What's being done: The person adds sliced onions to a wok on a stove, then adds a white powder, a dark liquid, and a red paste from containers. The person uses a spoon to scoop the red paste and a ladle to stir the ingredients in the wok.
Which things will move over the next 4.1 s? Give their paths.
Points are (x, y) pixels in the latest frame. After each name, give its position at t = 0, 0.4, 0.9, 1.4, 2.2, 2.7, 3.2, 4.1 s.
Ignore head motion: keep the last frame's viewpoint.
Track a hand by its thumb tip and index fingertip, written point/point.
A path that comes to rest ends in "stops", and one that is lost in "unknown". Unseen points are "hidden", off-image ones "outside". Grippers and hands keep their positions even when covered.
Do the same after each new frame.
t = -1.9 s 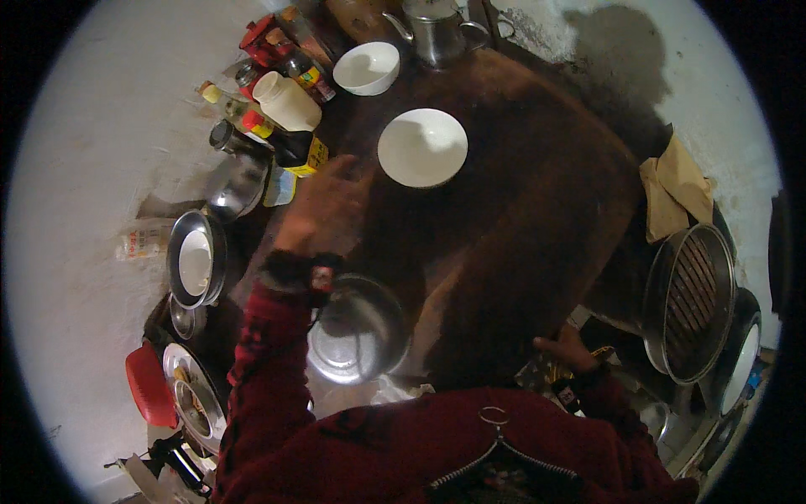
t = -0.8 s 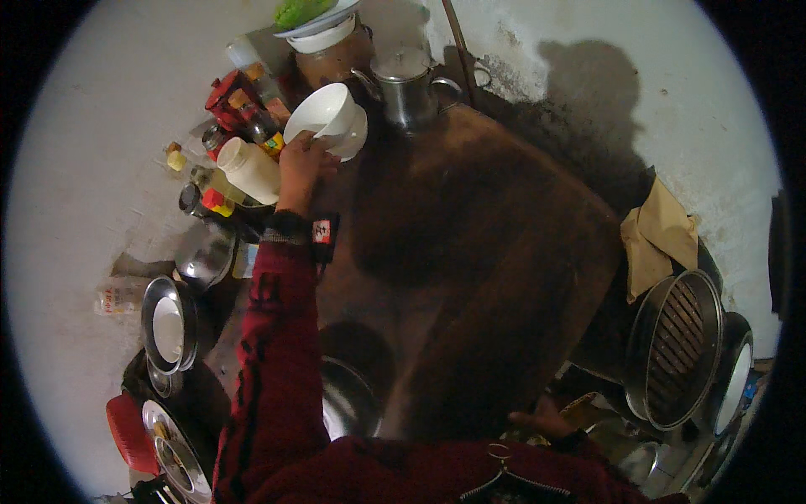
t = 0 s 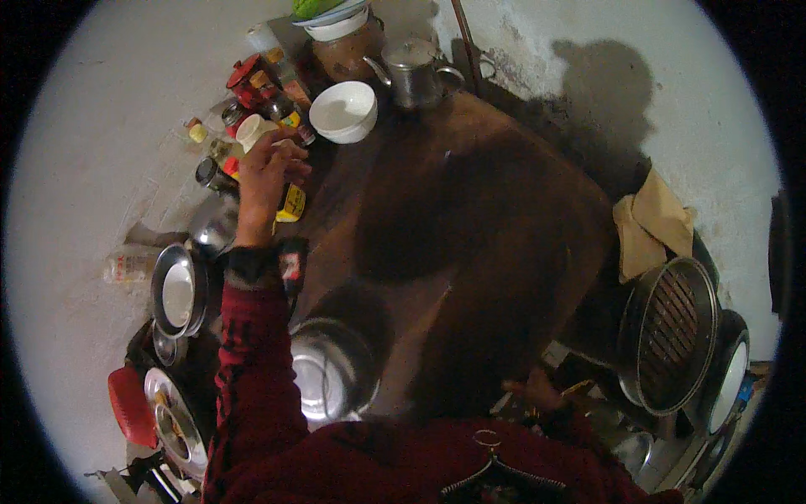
yellow plastic jug with orange cap: hidden hidden hidden (426, 433) (426, 433) (426, 433) (410, 422) (413, 404)
left hand: (287, 147)/(295, 134) (273, 315)/(279, 296) (369, 425)/(378, 415) (437, 471)/(441, 466) (426, 461)/(425, 456) (392, 444)/(386, 429) (379, 437)/(371, 422) (382, 412)/(378, 393)
right hand: (505, 383)/(509, 368) (503, 376)/(506, 352) (504, 372)/(504, 356) (520, 393)/(518, 374) (495, 440)/(494, 431) (482, 442)/(481, 433) (462, 454)/(458, 444) (450, 454)/(444, 447)

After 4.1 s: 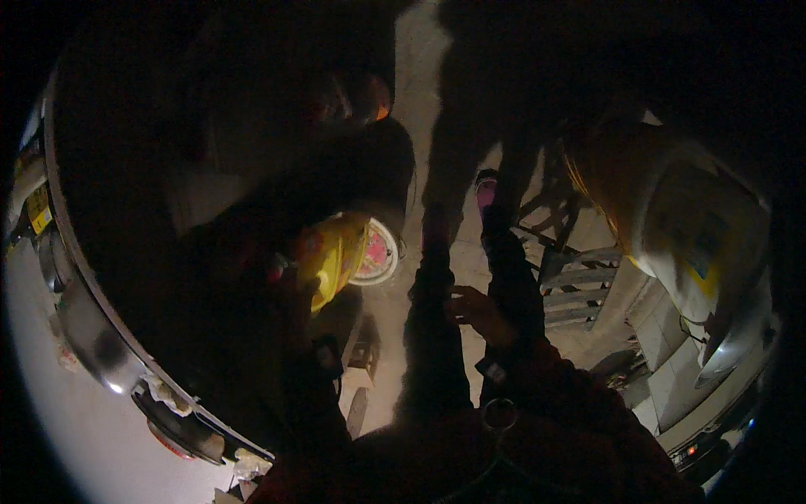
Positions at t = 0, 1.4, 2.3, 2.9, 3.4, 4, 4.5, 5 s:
yellow plastic jug with orange cap: (327, 257) (378, 168) stops
round tub lid with red label: (374, 252) (358, 246) (359, 249) (362, 254) (365, 267) (367, 271) stops
left hand: (312, 286)/(293, 263) (338, 213)/(329, 198) (327, 226)/(317, 221) (320, 233)/(310, 226) (329, 252)/(322, 246) (335, 282)/(330, 278) (350, 296)/(345, 295) (347, 295)/(343, 294)
right hand: (455, 303)/(448, 290) (449, 309)/(443, 297) (439, 310)/(436, 300) (440, 309)/(435, 299) (437, 303)/(433, 294) (441, 312)/(441, 301) stops

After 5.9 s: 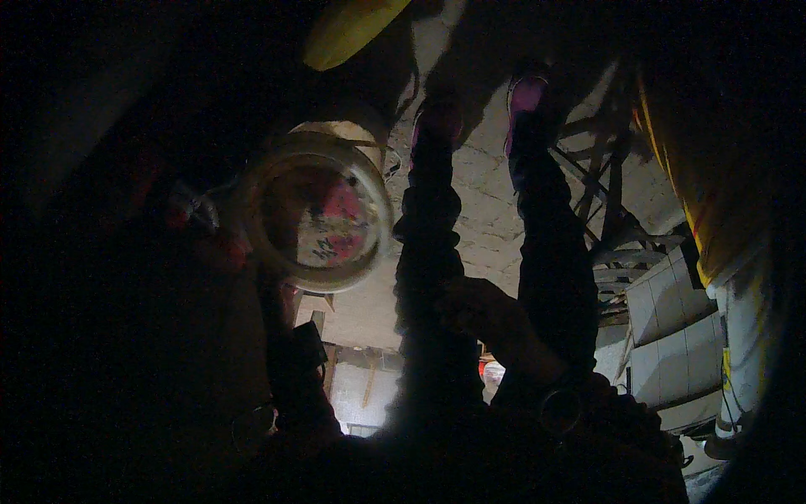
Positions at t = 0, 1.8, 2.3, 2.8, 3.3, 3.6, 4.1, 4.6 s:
round tub lid with red label: (317, 212) (456, 243) (457, 243) (459, 243) (456, 244) (455, 244) (459, 242) (465, 242)
small metal spoon: hidden hidden (314, 194) (296, 184) (309, 186) (321, 182) (332, 184) (335, 191)
left hand: (281, 252)/(276, 245) (359, 171)/(355, 170) (329, 206)/(319, 200) (298, 207)/(292, 184) (306, 197)/(305, 185) (313, 195)/(316, 187) (319, 201)/(324, 196) (322, 212)/(327, 207)
right hand: (458, 314)/(451, 285) (511, 293)/(534, 250) (507, 284)/(531, 253) (508, 287)/(531, 250) (507, 296)/(531, 250) (508, 293)/(530, 251) (510, 291)/(531, 251) (511, 291)/(537, 252)

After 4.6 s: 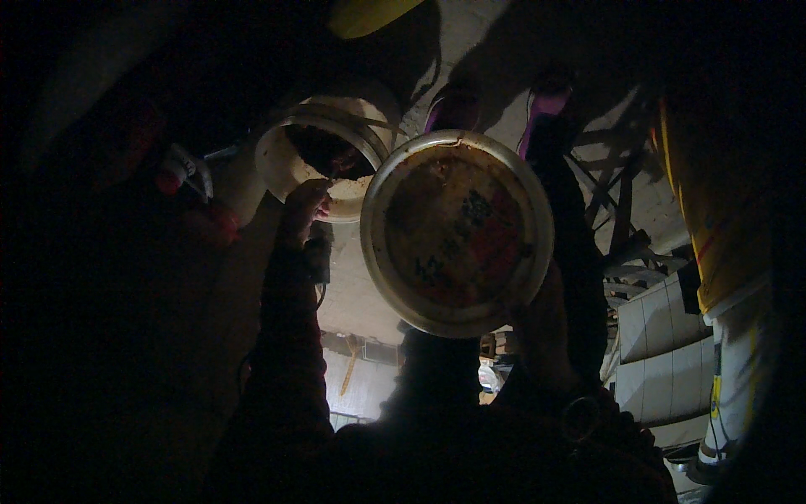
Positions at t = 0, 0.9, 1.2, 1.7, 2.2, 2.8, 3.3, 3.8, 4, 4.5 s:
round tub lid with red label: (457, 233) (416, 211) (404, 208) (404, 210) (413, 220) (462, 310) (512, 419) outside outside (561, 492)
small metal spoon: (336, 171) (311, 196) (305, 205) (288, 210) (309, 196) (400, 285) (571, 493) hidden hidden hidden
left hand: (320, 190)/(327, 187) (301, 229)/(307, 225) (297, 240)/(306, 241) (290, 251)/(301, 244) (296, 259)/(307, 236) (332, 356)/(357, 317) outside/(461, 492) unknown
right hand: (499, 289)/(531, 253) (473, 248)/(483, 199) (458, 225)/(459, 176) (454, 230)/(449, 190) (454, 248)/(456, 199) (527, 370)/(542, 275) (573, 446)/(608, 364) outside/(628, 468) outside/(598, 498) (556, 493)/(584, 471)

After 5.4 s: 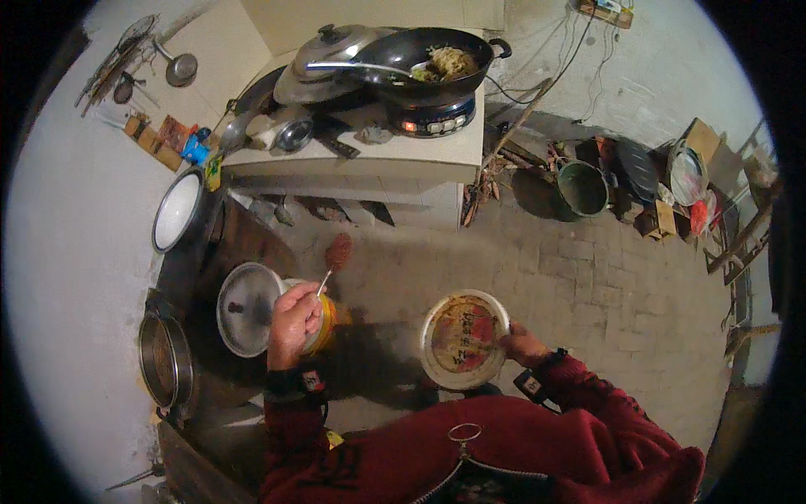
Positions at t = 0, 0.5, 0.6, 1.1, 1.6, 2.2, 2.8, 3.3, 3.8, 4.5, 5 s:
round tub lid with red label: (465, 339) (494, 337) (497, 334) (510, 281) (521, 252) (506, 230) (504, 227) (504, 229) (502, 225) stops
small metal spoon: (332, 262) (366, 198) (365, 184) (384, 105) (381, 73) stops
left hand: (313, 294)/(323, 289) (342, 224)/(349, 215) (341, 212)/(349, 203) (363, 126)/(368, 123) (360, 85)/(366, 85) stops
right hand: (498, 340)/(492, 329) (526, 344)/(525, 327) (529, 343)/(526, 327) (542, 287)/(537, 276) (552, 262)/(549, 252) (538, 237)/(532, 227) (535, 235)/(531, 227) stops

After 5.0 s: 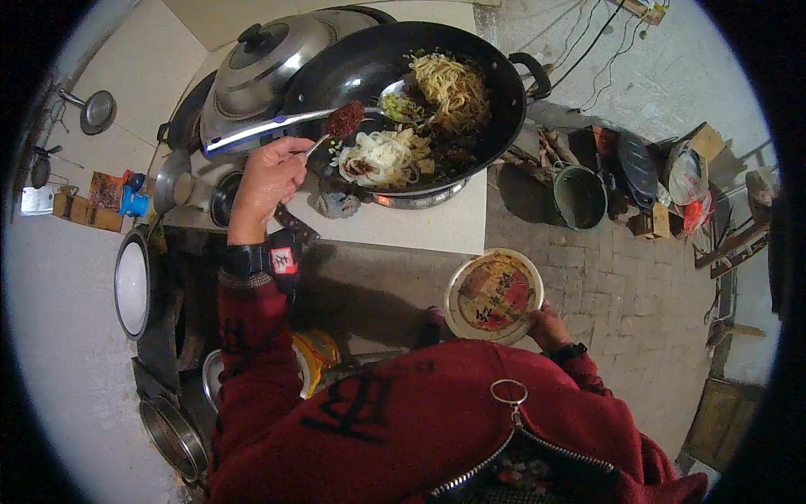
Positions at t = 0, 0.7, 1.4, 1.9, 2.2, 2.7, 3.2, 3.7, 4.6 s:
round tub lid with red label: (494, 296) (493, 298) (498, 295) (501, 276) (504, 278) (498, 277) (487, 282) (470, 287) (433, 359)
small metal spoon: (336, 129) (337, 132) (343, 90) (399, 60) (399, 55) (378, 49) (275, 149) (256, 253) (343, 487)
left hand: (303, 158)/(313, 149) (304, 159)/(314, 150) (300, 122)/(312, 110) (364, 72)/(373, 67) (366, 69)/(373, 66) (339, 71)/(345, 67) (253, 201)/(256, 183) (249, 312)/(246, 289) (359, 500)/(351, 489)
right hand: (531, 312)/(526, 294) (529, 315)/(524, 298) (534, 314)/(528, 296) (534, 293)/(531, 278) (535, 293)/(532, 278) (531, 293)/(529, 281) (521, 284)/(515, 275) (507, 276)/(492, 266) (465, 332)/(443, 333)

